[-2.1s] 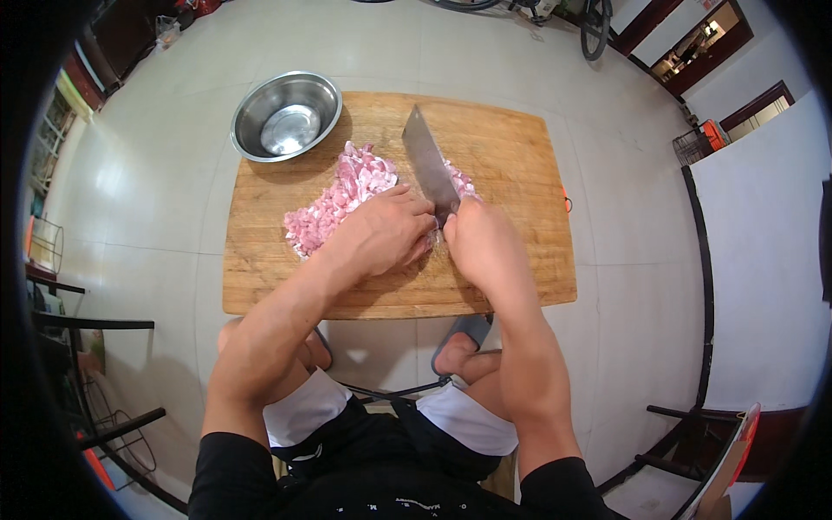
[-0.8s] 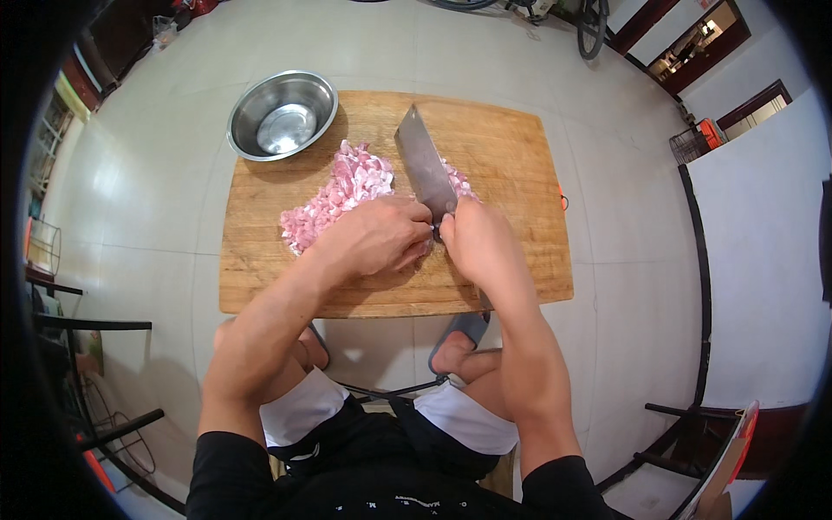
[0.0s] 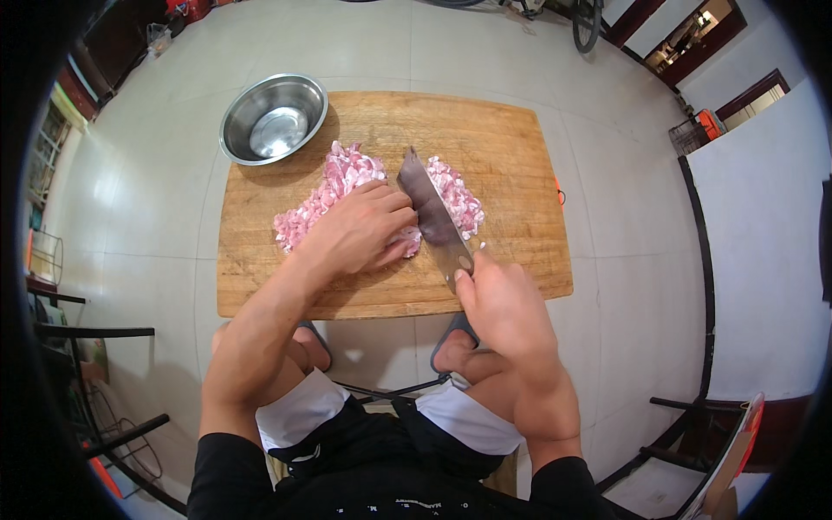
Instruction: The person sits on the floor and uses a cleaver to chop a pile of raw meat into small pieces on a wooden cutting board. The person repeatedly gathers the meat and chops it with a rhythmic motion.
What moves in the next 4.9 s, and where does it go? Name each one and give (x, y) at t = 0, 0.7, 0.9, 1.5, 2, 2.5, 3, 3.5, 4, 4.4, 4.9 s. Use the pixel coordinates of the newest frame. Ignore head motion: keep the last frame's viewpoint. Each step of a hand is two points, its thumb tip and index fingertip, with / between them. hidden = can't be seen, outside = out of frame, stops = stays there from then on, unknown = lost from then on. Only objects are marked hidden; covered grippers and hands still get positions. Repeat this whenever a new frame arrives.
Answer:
steel cleaver: (433, 216) (431, 168) (457, 163) (437, 214) (439, 213) (442, 215) (425, 175) (449, 170) (442, 215) (429, 170) (442, 202)
left hand: (402, 244)/(409, 224) (398, 252)/(409, 231) (403, 239)/(406, 214) (408, 237)/(409, 211) (415, 237)/(414, 213) (415, 235)/(414, 217) (412, 236)/(416, 222) (412, 242)/(417, 204) (414, 232)/(413, 212) stops
right hand: (463, 275)/(477, 282) (449, 207)/(452, 223) (472, 202)/(471, 218) (466, 268)/(480, 275) (469, 268)/(483, 280) (471, 273)/(489, 282) (445, 231)/(460, 242) (467, 220)/(474, 237) (471, 270)/(483, 282) (447, 218)/(461, 226) (467, 258)/(481, 268)

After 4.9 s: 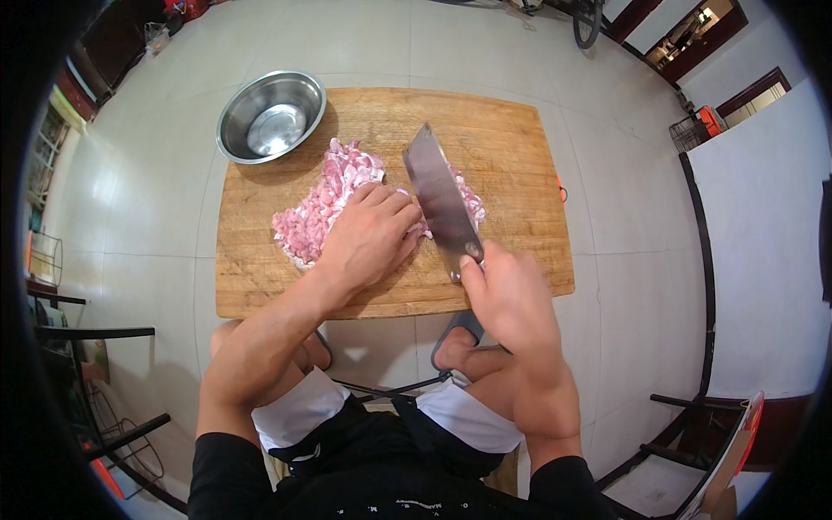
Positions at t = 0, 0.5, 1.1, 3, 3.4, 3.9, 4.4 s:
steel cleaver: (442, 200) (429, 195) (441, 159) (437, 172) (457, 179) (443, 211) (428, 162)
left hand: (413, 236)/(414, 215) (409, 235)/(409, 227) (407, 243)/(411, 234) (413, 242)/(408, 233) (417, 216)/(416, 189) (410, 222)/(412, 209) (408, 226)/(415, 212)
right hand: (467, 257)/(482, 267) (450, 263)/(461, 270) (457, 198)/(459, 214) (459, 208)/(458, 223) (480, 229)/(490, 238) (475, 271)/(484, 275) (451, 210)/(461, 219)

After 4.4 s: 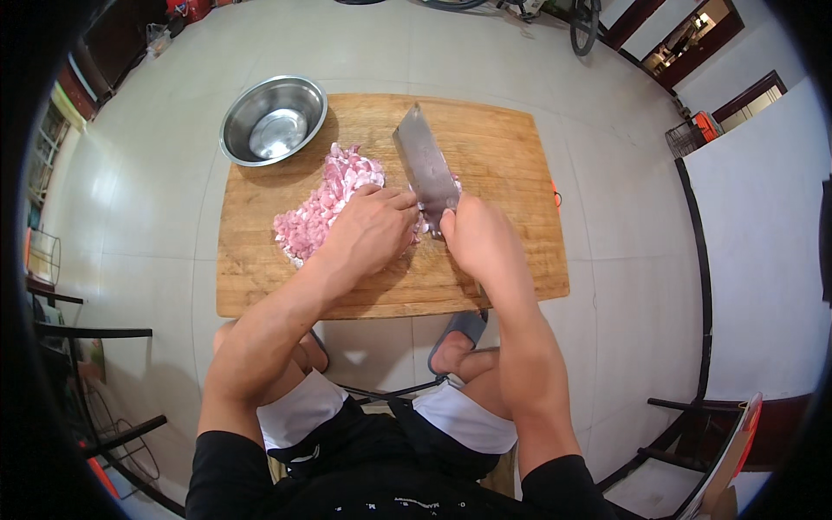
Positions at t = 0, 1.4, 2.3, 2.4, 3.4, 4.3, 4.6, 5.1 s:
steel cleaver: (426, 166) (451, 193) (440, 213) (439, 213) (447, 189) (417, 174) (451, 167) (440, 200)
left hand: (406, 230)/(413, 215) (409, 221)/(405, 215) (403, 230)/(409, 219) (404, 231)/(409, 219) (399, 243)/(407, 216) (403, 248)/(407, 237) (406, 229)/(408, 213) (405, 245)/(409, 237)
right hand: (449, 214)/(459, 223) (476, 245)/(491, 254) (469, 270)/(481, 279) (470, 272)/(480, 280) (468, 239)/(482, 253) (437, 227)/(449, 236) (465, 209)/(466, 225) (465, 257)/(479, 266)

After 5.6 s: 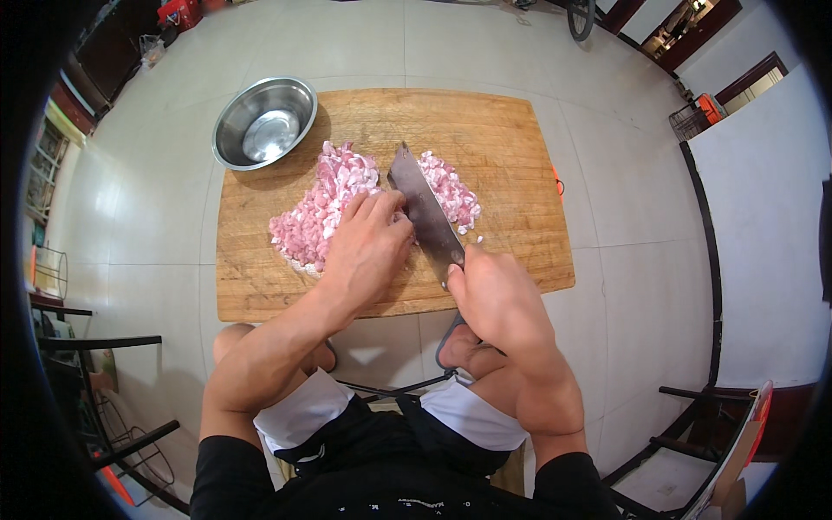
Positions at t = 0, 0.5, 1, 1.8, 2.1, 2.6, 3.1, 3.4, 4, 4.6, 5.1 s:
steel cleaver: (425, 211) (408, 178) (453, 173) (458, 195) (443, 208) (432, 209) (437, 170) (453, 168) (419, 206) (434, 160) (436, 199)
left hand: (405, 239)/(403, 234) (406, 239)/(406, 232) (408, 231)/(405, 226) (413, 205)/(411, 193) (411, 219)/(406, 209) (405, 218)/(405, 209) (409, 239)/(415, 225) (403, 230)/(405, 206) (399, 242)/(402, 230) (394, 247)/(399, 226) (403, 237)/(405, 211)
right hand: (457, 267)/(468, 276) (436, 239)/(444, 243) (475, 212)/(477, 231) (484, 243)/(497, 254) (477, 257)/(489, 262) (467, 262)/(482, 267) (463, 207)/(466, 218) (476, 215)/(484, 226) (440, 269)/(455, 280) (454, 200)/(451, 212) (461, 249)/(474, 261)

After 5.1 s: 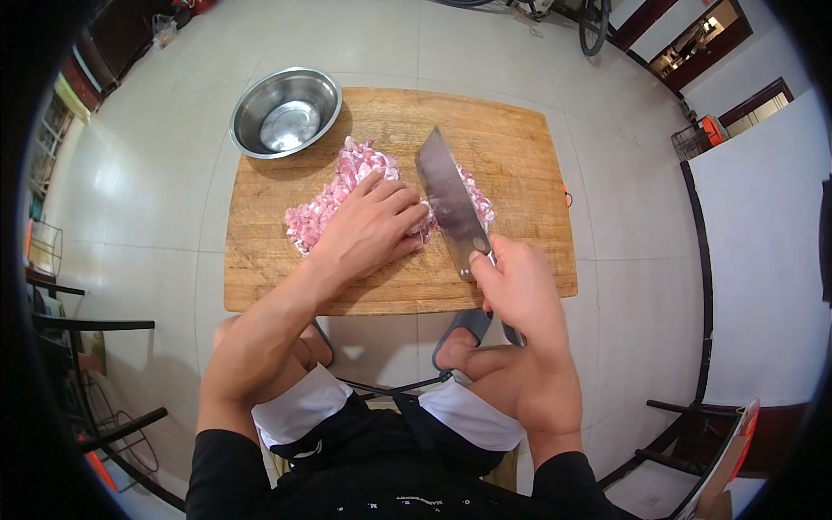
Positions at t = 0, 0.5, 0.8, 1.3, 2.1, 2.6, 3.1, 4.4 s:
steel cleaver: (452, 203) (445, 219) (430, 191) (450, 164) (438, 213) (418, 166) (454, 188) (477, 251)
pile of raw pink meat: (341, 192) (340, 196) (338, 198) (343, 195) (343, 197) (341, 199) (345, 195) (366, 219)
left hand: (416, 238)/(420, 213) (416, 235)/(417, 219) (409, 235)/(412, 221) (413, 256)/(420, 227) (412, 239)/(415, 226) (410, 241)/(410, 233) (410, 240)/(410, 232) (399, 165)/(403, 153)
right hand: (475, 253)/(486, 265) (472, 278)/(486, 292) (451, 253)/(463, 264) (465, 205)/(462, 220) (462, 272)/(473, 283) (435, 224)/(447, 235) (479, 223)/(478, 239) (520, 298)/(534, 310)

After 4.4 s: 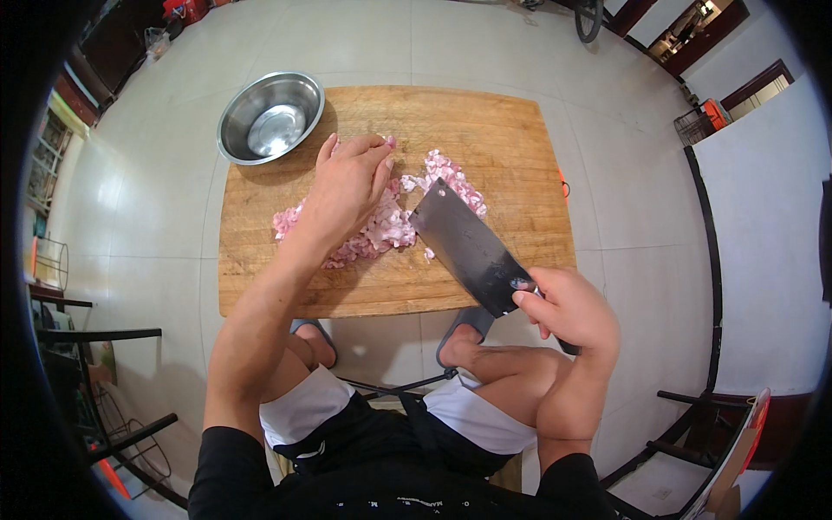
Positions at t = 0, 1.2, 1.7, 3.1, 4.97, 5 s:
steel cleaver: (469, 247) (499, 223) (453, 206) (453, 225) (439, 218) (439, 216)
pile of raw pink meat: (356, 218) (357, 221) (357, 220) (329, 202) stops
left hand: (386, 162)/(390, 150) (387, 170)/(390, 163) (390, 177)/(386, 177) (412, 222)/(411, 217) (407, 227)/(407, 217) (408, 228)/(408, 218)
right hand: (516, 294)/(531, 306) (539, 263)/(546, 275) (493, 247)/(496, 261) (488, 278)/(502, 287) (472, 268)/(483, 280) (472, 265)/(483, 277)

